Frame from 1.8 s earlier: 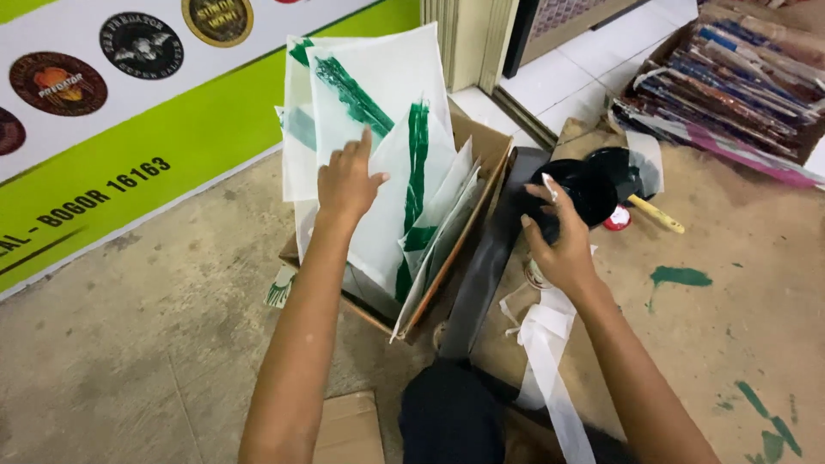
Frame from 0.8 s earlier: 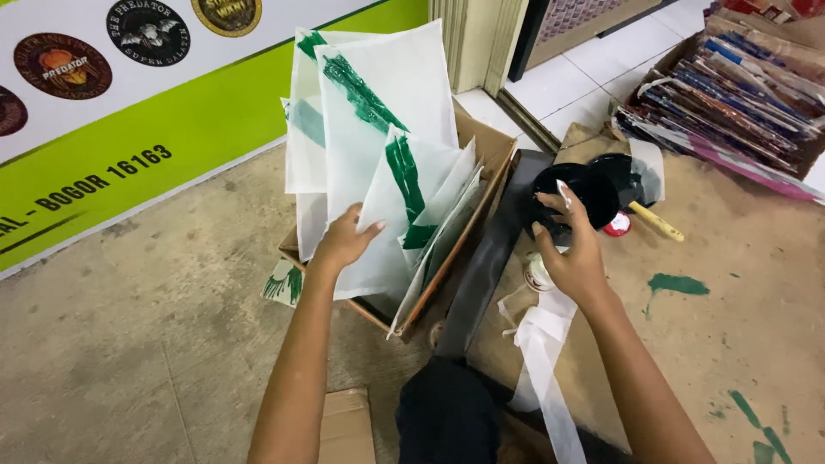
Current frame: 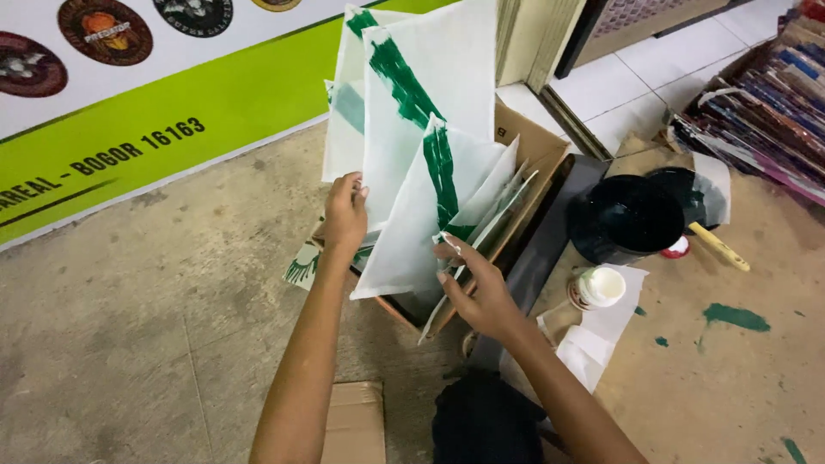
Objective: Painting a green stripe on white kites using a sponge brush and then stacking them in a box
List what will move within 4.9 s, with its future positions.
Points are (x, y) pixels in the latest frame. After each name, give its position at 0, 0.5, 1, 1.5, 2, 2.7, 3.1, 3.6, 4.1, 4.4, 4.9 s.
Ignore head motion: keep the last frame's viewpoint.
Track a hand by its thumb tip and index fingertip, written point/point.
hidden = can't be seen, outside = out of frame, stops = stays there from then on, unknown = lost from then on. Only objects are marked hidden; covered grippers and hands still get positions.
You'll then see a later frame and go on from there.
white kite with green stripe: (425, 213) (444, 213) (475, 212) (475, 210) (486, 204) hidden hidden hidden hidden hidden hidden
white kite with green stripe: (423, 110) (406, 120) (408, 106) (413, 125) (438, 132) (434, 203) (433, 196) (439, 185) (437, 188) (441, 186) (430, 190)
bunch of white and green kites: (483, 229) (482, 223) (502, 224) (505, 226) (511, 220) (489, 227) (487, 230) (482, 234) stops
left hand: (362, 188)/(360, 177) (318, 196)/(320, 181) (302, 178)/(302, 159) (302, 163)/(306, 140) (350, 169)/(356, 150) (377, 237)/(383, 233) (364, 209)/(381, 195) (377, 159)/(387, 159) (379, 155)/(402, 143) (385, 148)/(410, 133) (371, 140)/(386, 126)
right hand: (442, 274)/(445, 233) (388, 258)/(368, 233) (438, 269)/(439, 258) (448, 272)/(448, 259) (453, 273)/(450, 258) (462, 230)/(459, 199) (464, 228)/(466, 195) (473, 224)/(479, 190) (484, 226)/(486, 192) (499, 221)/(504, 189) (510, 214)/(518, 185)

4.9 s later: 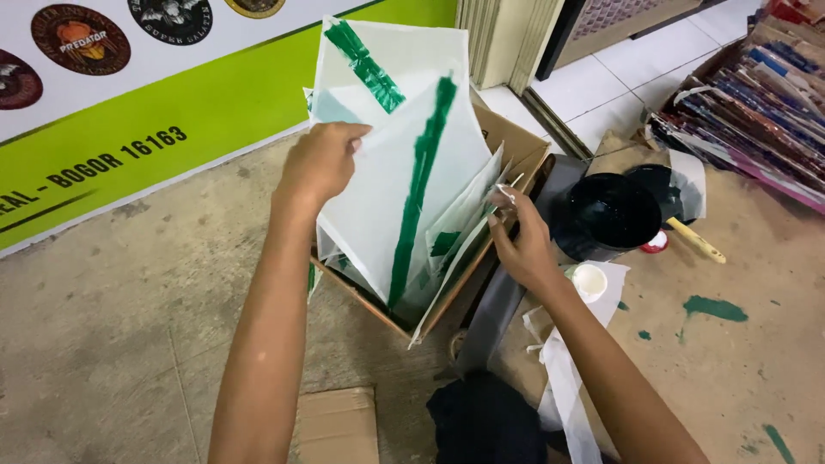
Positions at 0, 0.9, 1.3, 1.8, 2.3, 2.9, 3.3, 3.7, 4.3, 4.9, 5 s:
white kite with green stripe: (410, 193) (406, 226) (429, 220) (442, 220) (442, 220) (442, 220) (442, 220) hidden hidden hidden hidden
white kite with green stripe: (387, 93) (387, 93) (387, 93) (387, 93) (395, 107) (408, 137) (395, 185) (414, 196) (414, 175) stops
bunch of white and green kites: (464, 235) (464, 235) (464, 235) (464, 235) (464, 235) (464, 235) (464, 235) (464, 235) (465, 229) (461, 217) (461, 212)
left hand: (349, 145)/(365, 131) (371, 191)/(342, 161) (396, 212)/(400, 198) (364, 179)/(362, 166) (329, 173)/(324, 163) (307, 170)/(314, 153) (297, 166)/(311, 147) (412, 208)/(405, 169) (456, 281)/(455, 246) (457, 243)/(459, 238) (469, 239)/(467, 217)
right hand: (492, 215)/(498, 186) (492, 210)/(501, 181) (483, 215)/(491, 186) (482, 211)/(490, 180) (474, 217)/(481, 186) (488, 224)/(498, 192) (497, 225)/(510, 192) (499, 227)/(511, 196) (525, 226)/(533, 196) (524, 227)/(535, 194) (518, 230)/(530, 197)

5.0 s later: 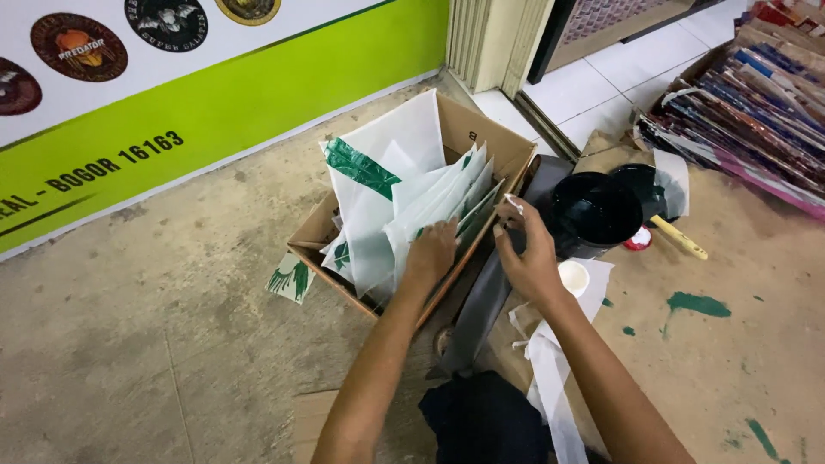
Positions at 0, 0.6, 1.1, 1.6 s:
white kite with green stripe: (380, 180) (371, 182) (385, 150) (405, 185)
bunch of white and green kites: (449, 213) (443, 229) stops
left hand: (456, 239)/(455, 218) (354, 224)/(340, 216) (320, 168)/(326, 144) (368, 162)/(372, 135)
right hand: (499, 228)/(509, 196) (479, 231)/(488, 200) (493, 234)/(502, 202) (492, 233)/(501, 204)

